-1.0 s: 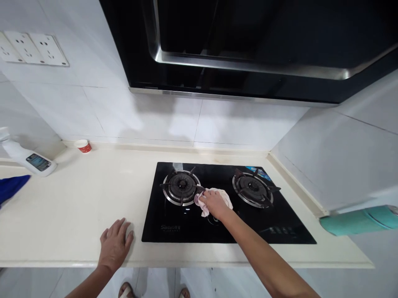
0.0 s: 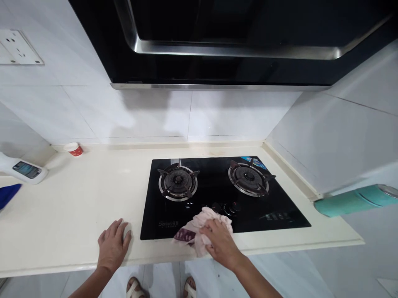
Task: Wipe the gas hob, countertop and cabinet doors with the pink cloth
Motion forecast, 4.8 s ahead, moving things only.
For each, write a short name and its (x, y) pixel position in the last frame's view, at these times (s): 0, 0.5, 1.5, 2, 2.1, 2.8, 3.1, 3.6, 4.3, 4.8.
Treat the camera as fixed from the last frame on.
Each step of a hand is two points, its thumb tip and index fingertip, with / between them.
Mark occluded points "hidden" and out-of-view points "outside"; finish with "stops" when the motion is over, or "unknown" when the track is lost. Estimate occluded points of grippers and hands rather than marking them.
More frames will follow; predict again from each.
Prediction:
pink cloth: (203, 230) (208, 207) (215, 177) (196, 168) (196, 169) (180, 161) (161, 163) (148, 179) (129, 261) outside
left hand: (127, 232)/(127, 224) (127, 233)/(127, 225) (127, 236)/(128, 228) (127, 237)/(128, 228) (127, 237)/(128, 228) (128, 239)/(129, 229) (127, 239)/(129, 228) (127, 240)/(126, 228) (121, 258)/(119, 242) outside/(109, 286)

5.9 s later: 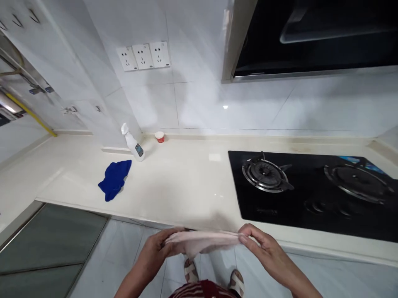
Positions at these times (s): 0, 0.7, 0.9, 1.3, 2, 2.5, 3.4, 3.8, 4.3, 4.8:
pink cloth: (202, 242) (213, 247) (210, 253) (219, 244) (215, 218) (203, 186) (202, 192) (215, 177) (212, 214) (202, 195)
left hand: (175, 246)/(181, 234) (186, 234)/(188, 231) (181, 252)/(182, 239) (181, 259)/(175, 262) (172, 208)/(164, 209) (168, 187)/(171, 187) (209, 181)/(199, 173) (235, 172)/(231, 167) (232, 231)/(233, 213) (217, 188)/(213, 180)
right hand: (240, 236)/(243, 246) (283, 253)/(265, 256) (257, 245)/(246, 230) (267, 239)/(263, 231) (280, 180)/(285, 181) (250, 186)/(249, 183) (265, 206)/(271, 202) stops

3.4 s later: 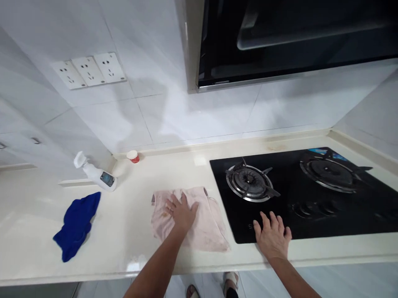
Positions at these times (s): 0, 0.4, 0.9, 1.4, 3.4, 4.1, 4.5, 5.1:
pink cloth: (188, 218) (201, 197) (204, 245) (189, 224) (165, 262) (169, 256) (227, 251) (223, 250)
left hand: (195, 203)/(183, 195) (220, 187)/(215, 181) (230, 264)/(226, 238) (204, 211)/(199, 201) (172, 284)/(173, 258) (175, 275)/(182, 253) (244, 271)/(239, 245) (193, 228)/(187, 220)
right hand: (257, 223)/(262, 214) (257, 221)/(262, 214) (258, 221)/(262, 214) (257, 221)/(262, 214) (261, 227)/(265, 216) (259, 223)/(264, 216) (262, 223)/(263, 216) (230, 263)/(221, 256)

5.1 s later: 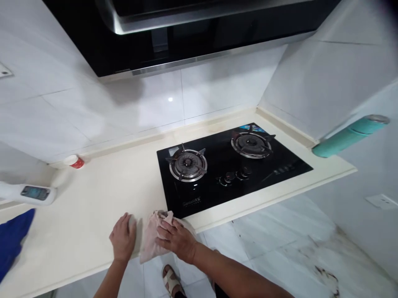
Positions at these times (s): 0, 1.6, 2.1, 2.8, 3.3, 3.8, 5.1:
pink cloth: (160, 234) (292, 183) (226, 210) (190, 206) (162, 207) (145, 201) (73, 227)
left hand: (132, 223)/(130, 216) (136, 217)/(131, 214) (136, 220)/(132, 216) (137, 225)/(133, 219) (138, 228)/(135, 220) (145, 232)/(135, 220) (110, 237)/(107, 224)
right hand: (166, 243)/(157, 240) (279, 177)/(293, 175) (229, 204)/(227, 197) (179, 210)/(178, 200) (150, 212)/(146, 205) (136, 208)/(134, 203) (59, 243)/(54, 237)

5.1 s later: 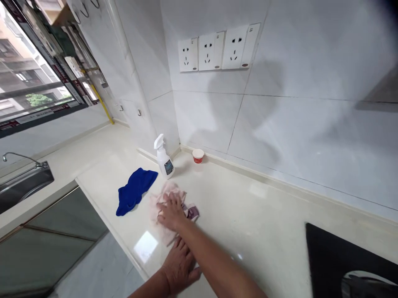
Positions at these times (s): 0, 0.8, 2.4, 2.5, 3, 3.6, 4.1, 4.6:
pink cloth: (173, 209) (250, 265) (139, 244) (137, 255) (224, 270) (128, 237) outside (157, 283)
left hand: (200, 269)/(204, 249) (197, 262)/(201, 253) (145, 250)/(144, 239) (141, 259)/(141, 249) outside/(243, 283) (133, 237)/(127, 229) outside/(168, 293) (154, 277)/(144, 270)
right hand: (161, 215)/(160, 204) (234, 271)/(237, 254) outside/(291, 284) outside/(291, 284) outside/(293, 287) outside/(292, 286) outside/(293, 289) outside

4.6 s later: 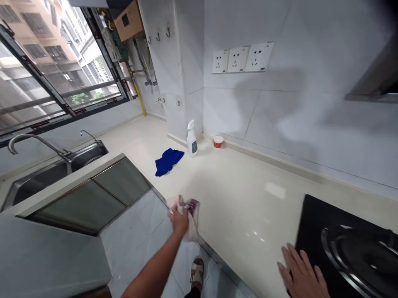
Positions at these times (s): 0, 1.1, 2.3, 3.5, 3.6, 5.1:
pink cloth: (185, 214) (215, 207) (260, 252) (269, 221) (271, 229) (252, 212)
left hand: (184, 209)/(176, 206) (215, 207)/(214, 198) (266, 268)/(283, 260) (274, 237)/(278, 223) (274, 247)/(280, 233) (255, 229)/(261, 216)
right hand: (282, 270)/(281, 248) outside outside outside outside unknown

